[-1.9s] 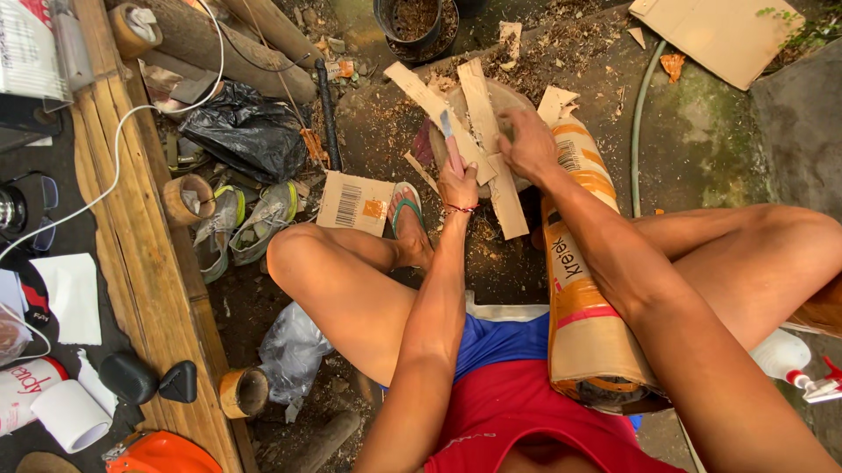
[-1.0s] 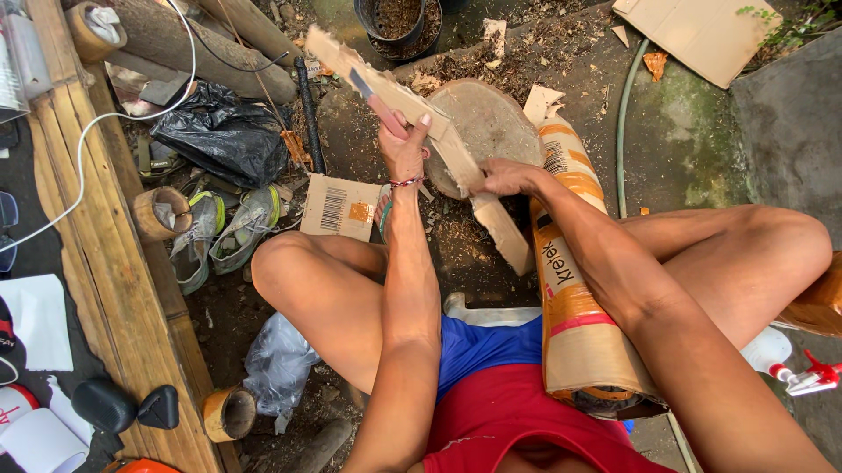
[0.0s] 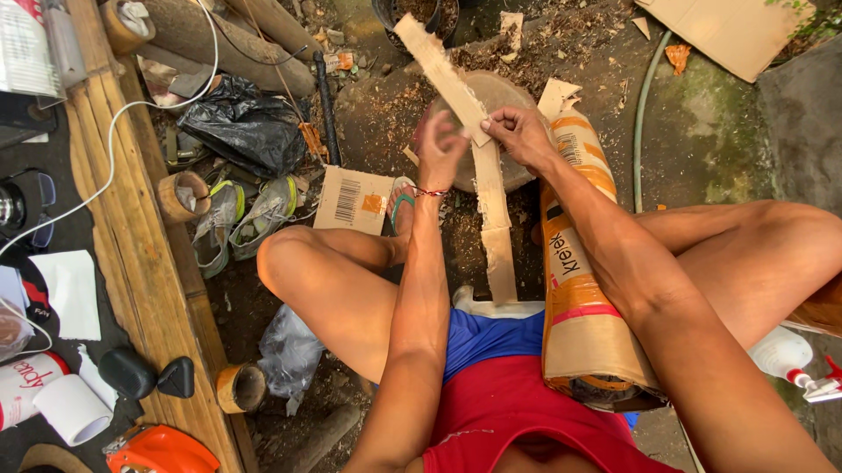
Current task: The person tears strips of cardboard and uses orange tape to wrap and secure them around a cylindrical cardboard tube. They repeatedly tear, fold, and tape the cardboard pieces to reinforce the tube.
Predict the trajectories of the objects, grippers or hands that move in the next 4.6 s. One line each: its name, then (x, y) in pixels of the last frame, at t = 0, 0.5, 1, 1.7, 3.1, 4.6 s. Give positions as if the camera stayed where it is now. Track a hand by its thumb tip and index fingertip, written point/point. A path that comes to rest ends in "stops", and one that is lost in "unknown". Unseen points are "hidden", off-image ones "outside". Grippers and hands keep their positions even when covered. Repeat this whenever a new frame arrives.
torn cardboard strip: (445, 76) (458, 60) (417, 25) (372, 18) outside (329, 19)
torn cardboard strip: (493, 217) (492, 222) (495, 219) (458, 236) outside (596, 50)
taped cardboard tube: (581, 265) (581, 265) (581, 265) (594, 272) (522, 234) (522, 234)
left hand: (466, 127)/(440, 107) (472, 128)/(469, 119) (442, 107)/(442, 101) (403, 92)/(396, 91) (509, 100)/(515, 71) (455, 38)/(457, 35)
right hand: (480, 124)/(479, 125) (478, 130)/(471, 131) (465, 116)/(455, 100) (525, 186)/(519, 159) (595, 63)/(589, 27) (473, 23)/(470, 15)

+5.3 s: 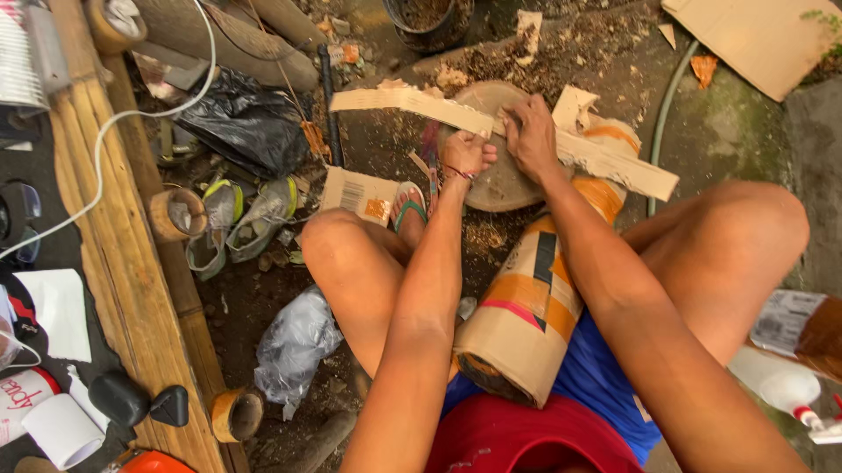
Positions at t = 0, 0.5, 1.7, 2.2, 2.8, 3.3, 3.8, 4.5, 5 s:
torn cardboard strip: (412, 102) (390, 91) (434, 107) (434, 107) (434, 107) hidden hidden hidden hidden
orange tape dispenser: (155, 464) (155, 464) (139, 470) outside (434, 62) (501, 36) (490, 44) (553, 91) (493, 106)
left hand: (490, 120)/(492, 129) (487, 127)/(483, 137) outside outside (444, 73)/(438, 38) (471, 95)/(471, 57) (485, 107)/(479, 73) (539, 137)/(507, 123) (489, 147)/(463, 128)
right hand: (506, 114)/(506, 102) (492, 139)/(481, 116) (526, 105)/(523, 73) (734, 154)/(671, 177) (654, 125)/(635, 107) (597, 148)/(579, 119) (586, 61)/(558, 16) (630, 1)/(635, 12) (630, 118)/(587, 96)

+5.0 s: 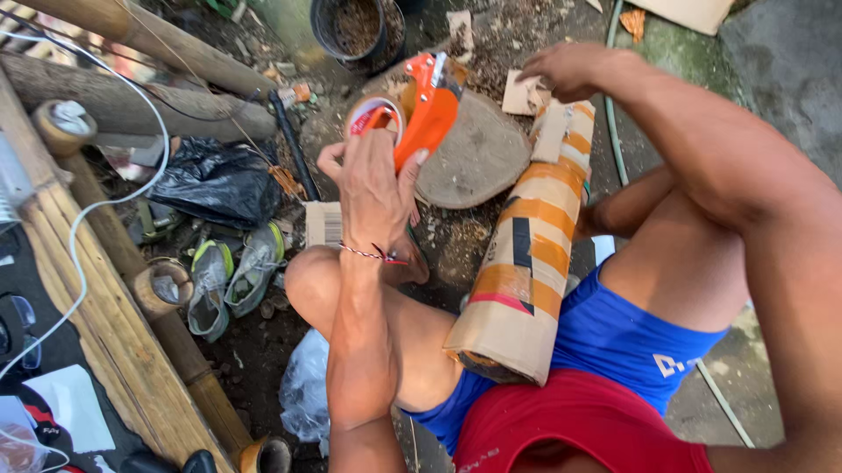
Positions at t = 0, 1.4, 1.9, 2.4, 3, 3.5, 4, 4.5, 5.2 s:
torn cardboard strip: (551, 129) (579, 118) (662, 97) (580, 131) (554, 129) (530, 135) (538, 133) (537, 136) (552, 139)
orange tape dispenser: (416, 116) (422, 119) (426, 117) (412, 129) (411, 133) (404, 138) stops
left hand: (423, 153)/(397, 141) (422, 152)/(406, 142) (423, 152)/(411, 142) (413, 162)/(402, 163) (414, 169)/(395, 170) (411, 171)/(392, 170) (413, 173)/(391, 171) stops
right hand: (562, 90)/(519, 79) (483, 71)/(486, 60) (482, 70)/(470, 53) (475, 71)/(473, 71) (473, 78)/(472, 78) (465, 108)/(460, 107) (465, 88)/(463, 91) (465, 86)/(467, 94) (468, 93)/(460, 92)

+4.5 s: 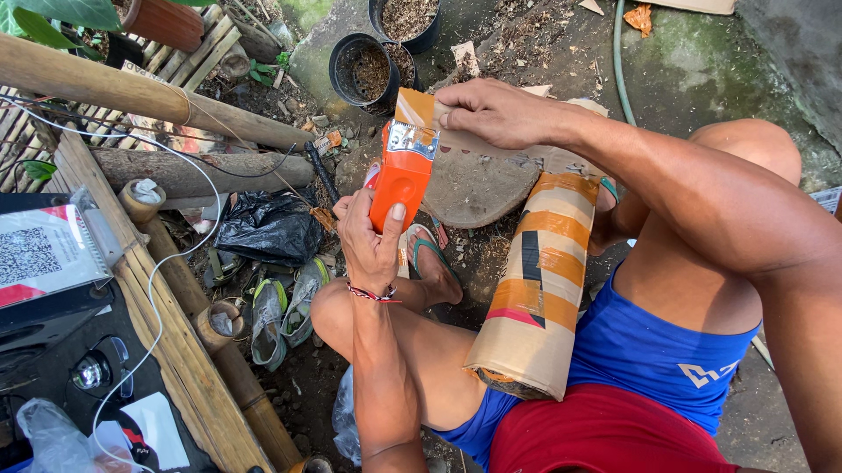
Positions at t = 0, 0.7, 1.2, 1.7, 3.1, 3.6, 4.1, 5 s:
torn cardboard strip: hidden hidden hidden hidden (340, 169) (340, 169) (361, 165) (378, 162)
torn cardboard strip: (513, 154) (527, 155) (545, 157) (592, 130) (597, 79) (581, 73) (579, 121) (618, 82)
orange tape dispenser: (404, 172) (402, 174) (406, 174) (397, 172) (450, 162) (420, 173) stops
piece of orange tape: hidden hidden hidden (413, 103) (408, 97) (413, 132) (393, 136) (410, 120)
left hand: (403, 206)/(387, 205) (401, 207)/(384, 209) (403, 207)/(387, 207) (397, 203)/(387, 203) (464, 181)/(445, 168) (433, 144)/(386, 93) (399, 153)/(359, 105) (400, 124)/(399, 140)
right hand: (440, 120)/(448, 125) (443, 125)/(439, 125) (426, 122)/(445, 138) (426, 102)/(444, 114) (437, 62)/(462, 65) (431, 113)/(449, 100) (410, 120)/(430, 115) (424, 92)/(444, 89)

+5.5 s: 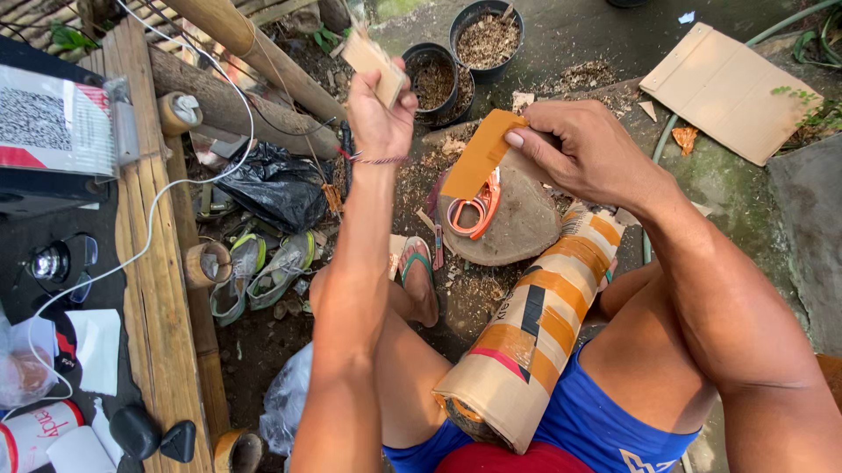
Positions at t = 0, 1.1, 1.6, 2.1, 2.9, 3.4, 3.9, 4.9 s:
torn cardboard strip: (372, 63) (340, 77) (324, 85) (302, 83) (410, 72) (365, 92) (344, 89) (357, 97)
torn cardboard strip: (592, 200) (526, 187) (530, 194) (542, 213) (544, 213) (569, 212) (548, 219) (534, 203)
piece of orange tape: (482, 154) (450, 164) (452, 167) (455, 169) (456, 171) (469, 154) (456, 170) (454, 165)
left hand: (371, 62)/(384, 47) (431, 144)/(434, 119) (426, 135)/(429, 119) (356, 128)/(365, 134) (422, 137)/(417, 104) (348, 124)/(400, 121) (405, 119)/(429, 115) (425, 138)/(441, 141)
right hand: (511, 139)/(523, 139) (484, 155)/(497, 150) (486, 157)/(494, 151) (488, 156)/(489, 164) (485, 156)/(485, 153) (500, 141)/(502, 148) (486, 155)/(481, 153) (484, 156)/(493, 156)

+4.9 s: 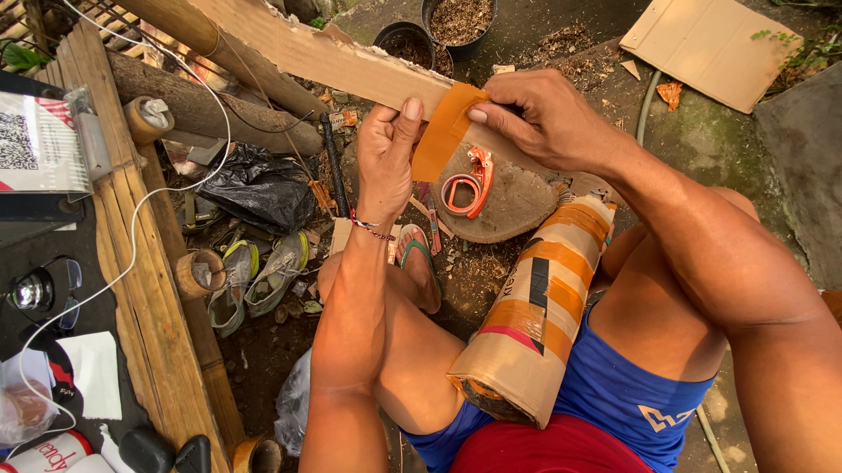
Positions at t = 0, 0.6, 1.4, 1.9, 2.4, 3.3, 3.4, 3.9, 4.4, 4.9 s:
torn cardboard strip: (335, 62) (336, 62) (325, 61) (324, 61) (321, 56) (415, 13) (414, 21) (394, 23) (388, 19) (365, 20)
torn cardboard strip: (533, 160) (531, 165) (526, 168) (525, 174) (532, 181) (528, 200) (527, 202) (519, 204) (528, 199) (517, 205)
piece of orange tape: (445, 130) (445, 131) (448, 131) (444, 126) (445, 126) (446, 99) (440, 99) (451, 98) (460, 93) (440, 94)
left hand: (411, 104)/(428, 108) (414, 106)/(431, 112) (420, 112)/(437, 123) (446, 123)/(446, 115) (445, 124)/(441, 118) (438, 121)/(410, 103) (474, 140)/(440, 96) (455, 124)/(437, 92) (450, 108)/(454, 90) (440, 105)/(440, 99)
right hand: (476, 115)/(485, 116) (471, 112)/(476, 115) (464, 108)/(483, 132) (455, 100)/(460, 127) (487, 67)/(495, 78) (482, 72)/(477, 66) (478, 76)/(476, 68) (465, 81)/(463, 76) (480, 73)/(488, 50) (460, 110)/(459, 83)

